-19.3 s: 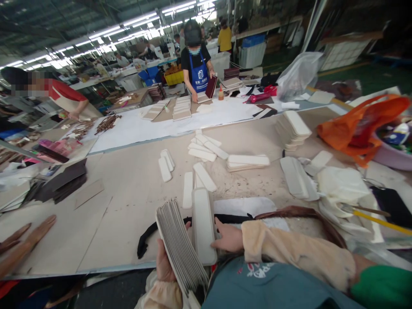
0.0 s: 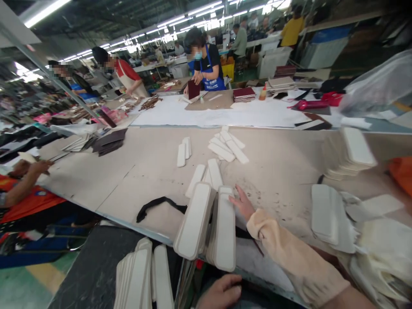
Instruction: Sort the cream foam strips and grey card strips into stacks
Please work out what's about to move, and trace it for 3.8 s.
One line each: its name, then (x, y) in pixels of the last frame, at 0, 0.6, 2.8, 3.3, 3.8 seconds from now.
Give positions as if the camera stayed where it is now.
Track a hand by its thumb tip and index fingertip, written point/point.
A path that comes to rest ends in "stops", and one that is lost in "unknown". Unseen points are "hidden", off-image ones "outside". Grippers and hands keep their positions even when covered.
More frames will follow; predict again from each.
small bunch of cream strips: (215, 173) (215, 173) hidden (223, 154) (247, 219)
left hand: (240, 288)/(243, 277) (215, 265)/(222, 285) unknown

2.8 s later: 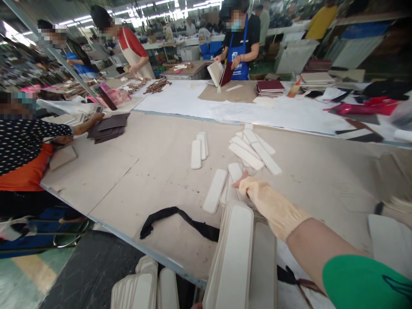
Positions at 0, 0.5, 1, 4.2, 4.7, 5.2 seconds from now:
small bunch of cream strips: hidden (257, 162) (333, 290) hidden hidden hidden

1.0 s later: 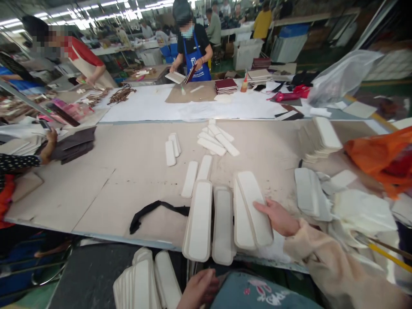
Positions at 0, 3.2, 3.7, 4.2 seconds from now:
left hand: (210, 268)/(215, 272) (188, 174)/(180, 178) (196, 168)/(191, 172) unknown
right hand: (253, 202)/(249, 199) (284, 198)/(280, 192) (264, 184)/(265, 176) (265, 184)/(265, 178)

